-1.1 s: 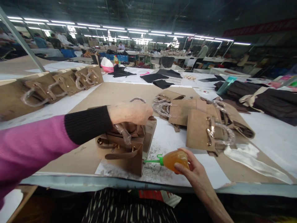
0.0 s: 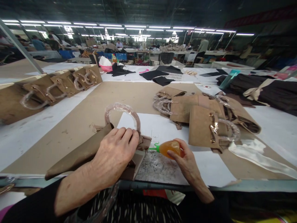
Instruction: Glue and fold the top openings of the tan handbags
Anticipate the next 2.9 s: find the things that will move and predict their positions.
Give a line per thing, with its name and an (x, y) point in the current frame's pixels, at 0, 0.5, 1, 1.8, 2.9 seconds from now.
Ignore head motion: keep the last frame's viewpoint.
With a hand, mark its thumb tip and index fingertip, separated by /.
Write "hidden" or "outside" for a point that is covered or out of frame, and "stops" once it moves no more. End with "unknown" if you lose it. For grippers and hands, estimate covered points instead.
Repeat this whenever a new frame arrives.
amber glue bottle with green nozzle: (169, 149) (170, 155) (170, 160) (172, 179) (172, 163)
tan handbag with wrapped handles: (109, 155) (107, 164) (109, 163) (108, 164) (108, 149)
left hand: (130, 143)/(135, 136) (124, 156)/(132, 145) (126, 157)/(132, 145) (128, 155)/(132, 144) (124, 132)/(128, 126)
right hand: (169, 150)/(173, 141) (170, 153)/(172, 146) (170, 158)/(170, 153) (173, 175)/(171, 166) (173, 162)/(176, 152)

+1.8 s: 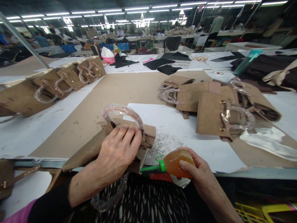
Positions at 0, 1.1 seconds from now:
amber glue bottle with green nozzle: (178, 164) (178, 150)
tan handbag with wrapped handles: (116, 149) (115, 135)
left hand: (135, 140)/(138, 131) (130, 119)/(133, 114)
right hand: (179, 160)/(177, 152) (180, 148)/(182, 140)

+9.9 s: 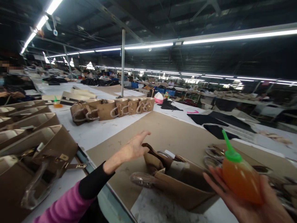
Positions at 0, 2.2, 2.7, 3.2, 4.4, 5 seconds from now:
amber glue bottle with green nozzle: (240, 177) (230, 168) (273, 214) outside outside outside
tan handbag with wrapped handles: (179, 181) (179, 178) hidden hidden (183, 195) (183, 195)
left hand: (151, 151)/(156, 138) (185, 159)/(189, 156) unknown
right hand: (254, 174)/(235, 164) (248, 164)/(229, 159) outside/(260, 199) outside outside outside

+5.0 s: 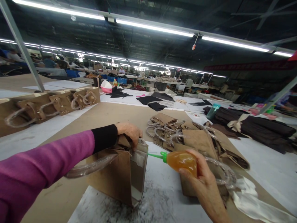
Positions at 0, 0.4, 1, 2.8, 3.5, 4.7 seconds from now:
amber glue bottle with green nozzle: (181, 162) (181, 156) (180, 165) (171, 202) (164, 170) (159, 174)
tan handbag with wrapped handles: (119, 170) (119, 171) (119, 171) hidden (109, 179) (108, 182)
right hand: (182, 165)/(187, 151) (181, 160)/(187, 147) (180, 168)/(185, 155) (170, 202)/(172, 188) (163, 168)/(167, 163) (159, 171)/(161, 168)

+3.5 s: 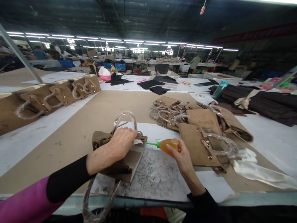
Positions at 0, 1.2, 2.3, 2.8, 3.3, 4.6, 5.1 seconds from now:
amber glue bottle with green nozzle: (169, 146) (165, 149) (161, 167) (162, 170) (164, 173) (160, 153) (239, 137)
tan handbag with wrapped handles: (119, 155) (118, 157) (117, 158) (118, 158) (118, 158) (120, 152) (119, 146)
left hand: (131, 140)/(133, 139) (128, 142)/(131, 142) (128, 144)/(130, 144) (128, 143)/(130, 143) (128, 143)/(130, 144) (130, 133)/(131, 135) (126, 127)/(130, 127)
right hand: (168, 144)/(172, 140) (165, 147)/(166, 144) (162, 165)/(162, 158) (161, 168)/(163, 160) (165, 170)/(164, 164) (158, 154)/(163, 145) (245, 135)/(250, 130)

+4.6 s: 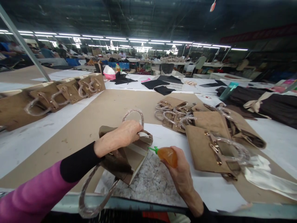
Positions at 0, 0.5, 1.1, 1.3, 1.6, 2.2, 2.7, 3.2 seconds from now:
amber glue bottle with green nozzle: (167, 156) (259, 146) outside (263, 166) (231, 155) (212, 135) (194, 134) (197, 135)
tan handbag with wrapped handles: (126, 154) (126, 147) (127, 142) (132, 149) (131, 149) (161, 165) (155, 161) (158, 157)
left hand: (136, 135)/(137, 136) (133, 128)/(136, 128) (154, 170)/(157, 163) (161, 185)/(160, 178) (160, 149)/(155, 137) (156, 158)/(149, 165) (150, 140)/(145, 130) (151, 132)/(146, 132)
right hand: (165, 157)/(170, 148) (267, 144)/(272, 138) outside/(283, 167) (274, 170)/(258, 154) (236, 155)/(227, 145) (219, 131)/(204, 126) (205, 126)/(187, 128) (207, 127)/(188, 128)

